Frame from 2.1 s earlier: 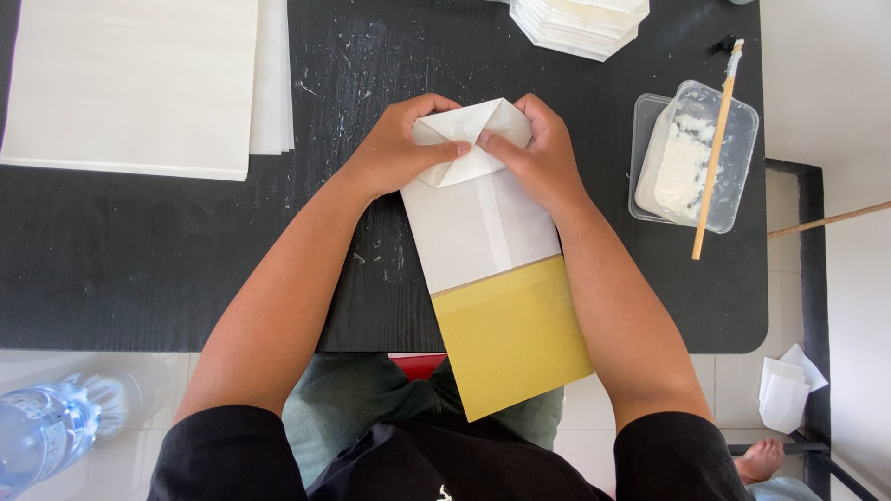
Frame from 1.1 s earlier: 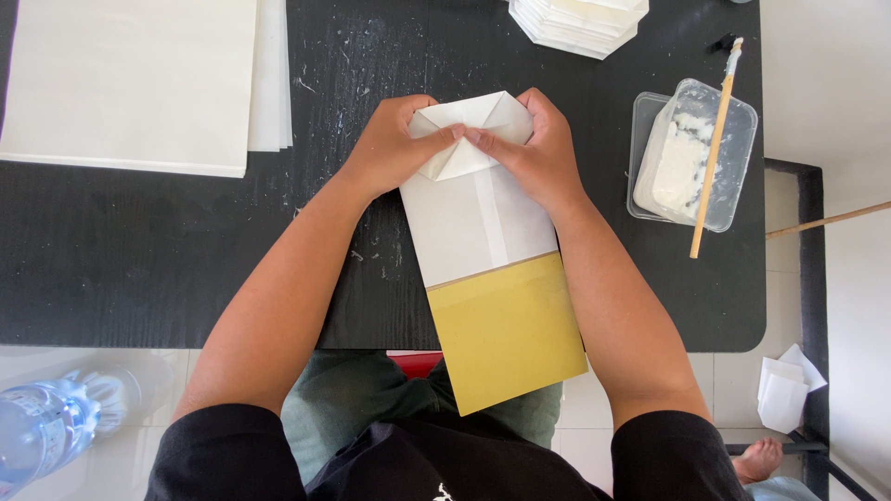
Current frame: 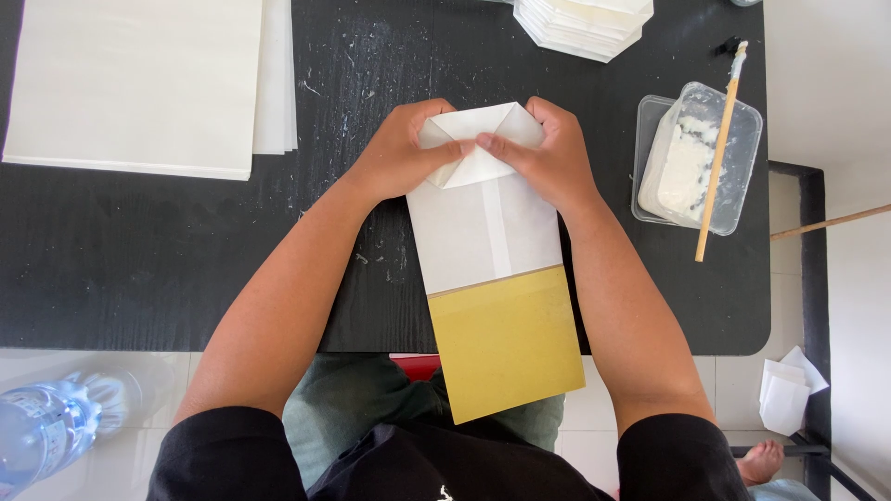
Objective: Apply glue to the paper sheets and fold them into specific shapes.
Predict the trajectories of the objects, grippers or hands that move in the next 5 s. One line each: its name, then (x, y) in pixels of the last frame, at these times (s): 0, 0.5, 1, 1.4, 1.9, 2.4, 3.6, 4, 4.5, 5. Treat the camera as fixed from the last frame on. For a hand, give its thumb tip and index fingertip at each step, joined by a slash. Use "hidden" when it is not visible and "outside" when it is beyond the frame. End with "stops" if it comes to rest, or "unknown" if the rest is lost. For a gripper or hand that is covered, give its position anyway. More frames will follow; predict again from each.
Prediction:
white and yellow paper bag: (494, 266) (485, 244) (494, 238) (506, 231) (515, 229) (518, 228) (516, 232) (528, 227) (538, 218) (532, 212)
wooden glue brush: (720, 152) (720, 152) (720, 152) (720, 152) (781, 122) (833, 107) outside (868, 132) (834, 54) (695, 57)
left hand: (467, 141)/(465, 137) (477, 140)/(466, 101) (473, 145)/(475, 116) (497, 143)/(494, 112) (507, 143)/(505, 110) (511, 144)/(509, 110) (508, 144)/(505, 107) (527, 144)/(529, 95) (544, 149)/(556, 117) (541, 202)/(556, 137)
right hand: (487, 133)/(519, 143) (551, 90)/(545, 103) (584, 108)/(578, 84) (842, 136)/(816, 97) (848, 96)/(812, 99) outside/(867, 101) outside outside (806, 22)/outside (669, 32)/(675, 16)

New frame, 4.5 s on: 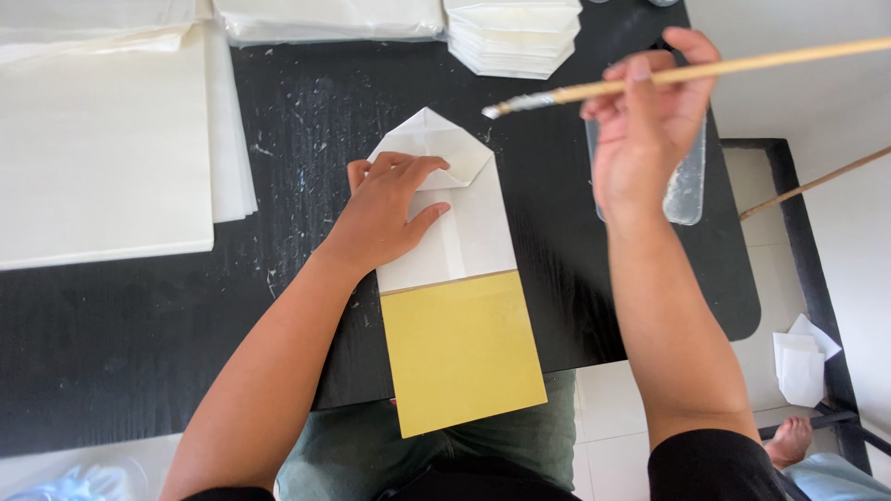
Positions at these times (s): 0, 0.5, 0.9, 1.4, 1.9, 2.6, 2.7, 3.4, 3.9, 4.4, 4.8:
white and yellow paper bag: (448, 271) (445, 265) (441, 266) (430, 244) (426, 241) stops
wooden glue brush: (696, 72) (572, 88) (539, 97) (521, 89) (527, 89) (528, 83) (532, 81) (533, 80) (541, 81) (530, 85) (532, 88)
left hand: (441, 205)/(446, 172) (456, 251)/(451, 190) (474, 264)/(453, 203) (484, 262)/(450, 186) (475, 242)/(444, 178) (471, 240)/(445, 178) (472, 240)/(445, 178) (472, 240)/(444, 179) (471, 239)/(448, 181) (471, 240)/(451, 184) (471, 242)/(455, 186)
right hand: (633, 65)/(668, 39) (521, 87)/(526, 70) (473, 111)/(478, 92) (489, 89)/(487, 80) (480, 94)/(497, 77) (459, 104)/(476, 83) (461, 103)/(478, 82) (462, 107)/(478, 84) (470, 106)/(483, 85) (463, 105)/(476, 88) (464, 106)/(477, 88)

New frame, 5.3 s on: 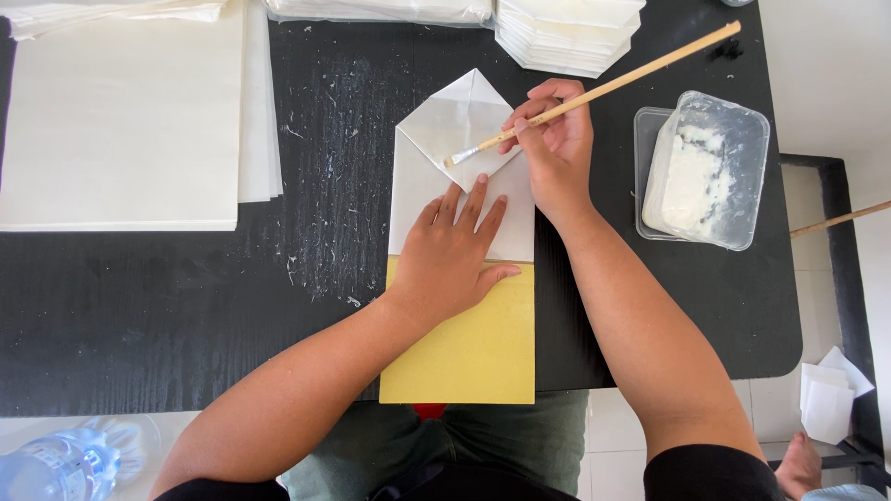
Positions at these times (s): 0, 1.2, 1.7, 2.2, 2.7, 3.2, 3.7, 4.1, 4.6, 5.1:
wooden glue brush: (592, 93) (595, 86) (571, 94) (545, 103) (538, 108) (541, 108) (584, 88) (592, 92) (576, 101) (587, 91)
left hand: (519, 270)/(500, 199) (519, 272)/(502, 201) (519, 265)/(505, 208) (518, 271)/(510, 198) (517, 271)/(505, 199) (508, 274)/(506, 220) (508, 246)/(488, 176) (505, 246)/(477, 181) (504, 246)/(476, 184) (495, 236)/(473, 215)
right hand: (519, 120)/(533, 101) (525, 106)/(542, 88) (542, 93)/(549, 86) (525, 108)/(525, 87) (513, 115)/(514, 93) (526, 106)/(523, 91) (547, 94)/(553, 83) (538, 107)/(547, 87) (528, 117)/(533, 100) (558, 90)/(566, 78)

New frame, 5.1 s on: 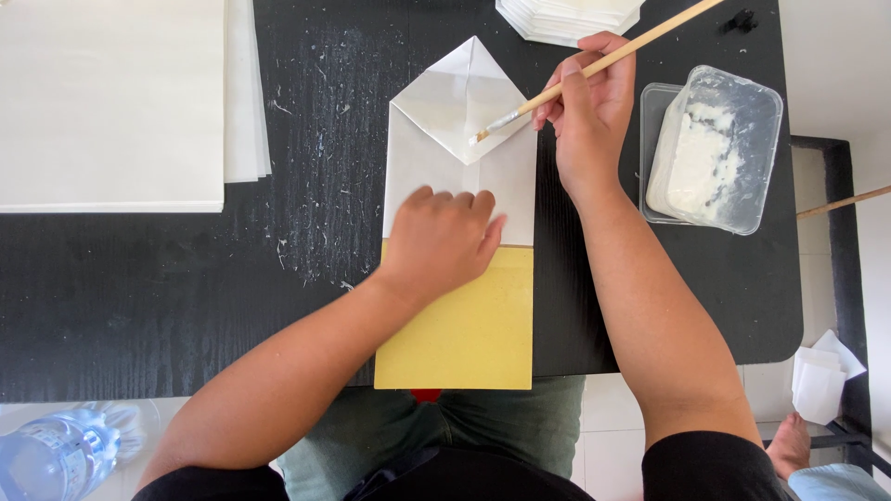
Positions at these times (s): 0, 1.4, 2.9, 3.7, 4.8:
wooden glue brush: (599, 65) (557, 83) (579, 76) (571, 76) (557, 83)
left hand: (498, 220)/(475, 198) (446, 156)/(456, 156) (446, 158)/(455, 154) (447, 159)/(456, 154) (444, 158)/(455, 138)
right hand: (568, 64)/(577, 51) (538, 77)/(549, 71) (553, 68)/(568, 63) (547, 71)/(562, 66) (531, 79)/(545, 73)

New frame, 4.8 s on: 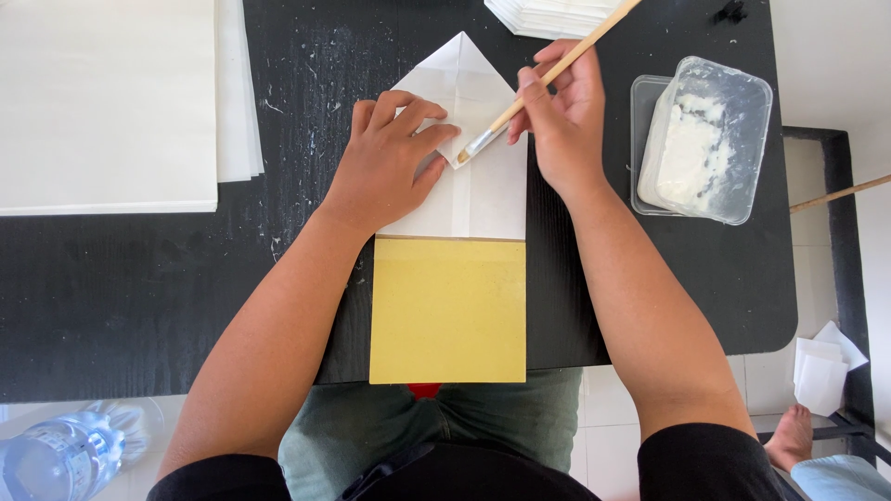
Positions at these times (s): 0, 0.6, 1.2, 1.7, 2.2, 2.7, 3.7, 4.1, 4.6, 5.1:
wooden glue brush: (551, 75) (578, 64) (578, 64) (594, 65) (587, 66) (602, 59) (587, 66) (679, 32) (712, 110) (725, 138)
right hand: (525, 72)/(539, 65) (555, 55)/(568, 54) (541, 82)/(548, 53) (544, 83)/(554, 49) (555, 90)/(556, 51) (565, 74)/(575, 45) (564, 62)/(574, 49) (626, 40)/(583, 50) (704, 94)/(680, 62) (767, 160)/(711, 122)

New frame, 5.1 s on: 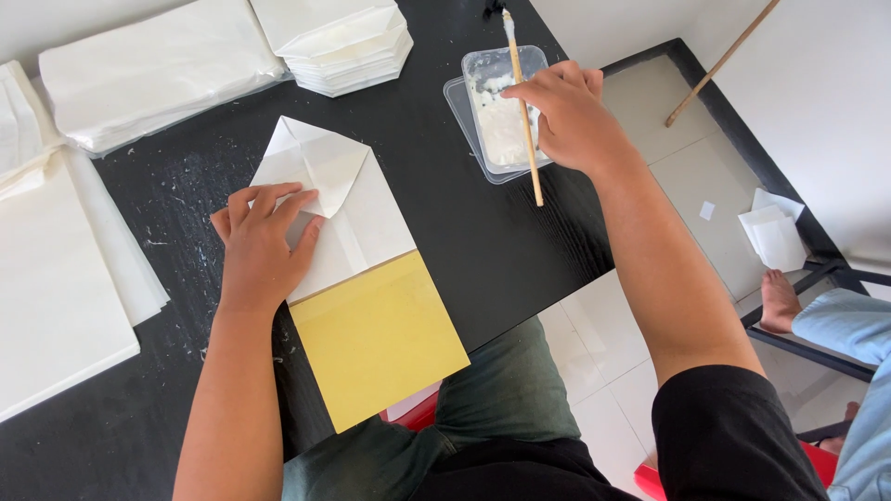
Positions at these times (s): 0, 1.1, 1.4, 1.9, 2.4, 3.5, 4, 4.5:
wooden glue brush: (523, 109) (482, 117) stops
left hand: (314, 221)/(314, 200) (300, 196)/(284, 180) (298, 192)/(265, 184) (301, 196)/(294, 181) (314, 209)/(286, 174) (273, 233)/(266, 226) (277, 237)/(276, 219) (278, 236)/(275, 218)
right hand: (559, 110)/(505, 102) (329, 197)/(307, 153) (330, 192)/(316, 165) (327, 190)/(327, 190) (327, 193)/(322, 183) (327, 191)/(324, 180) (322, 198)/(316, 191) (316, 206)/(308, 186)

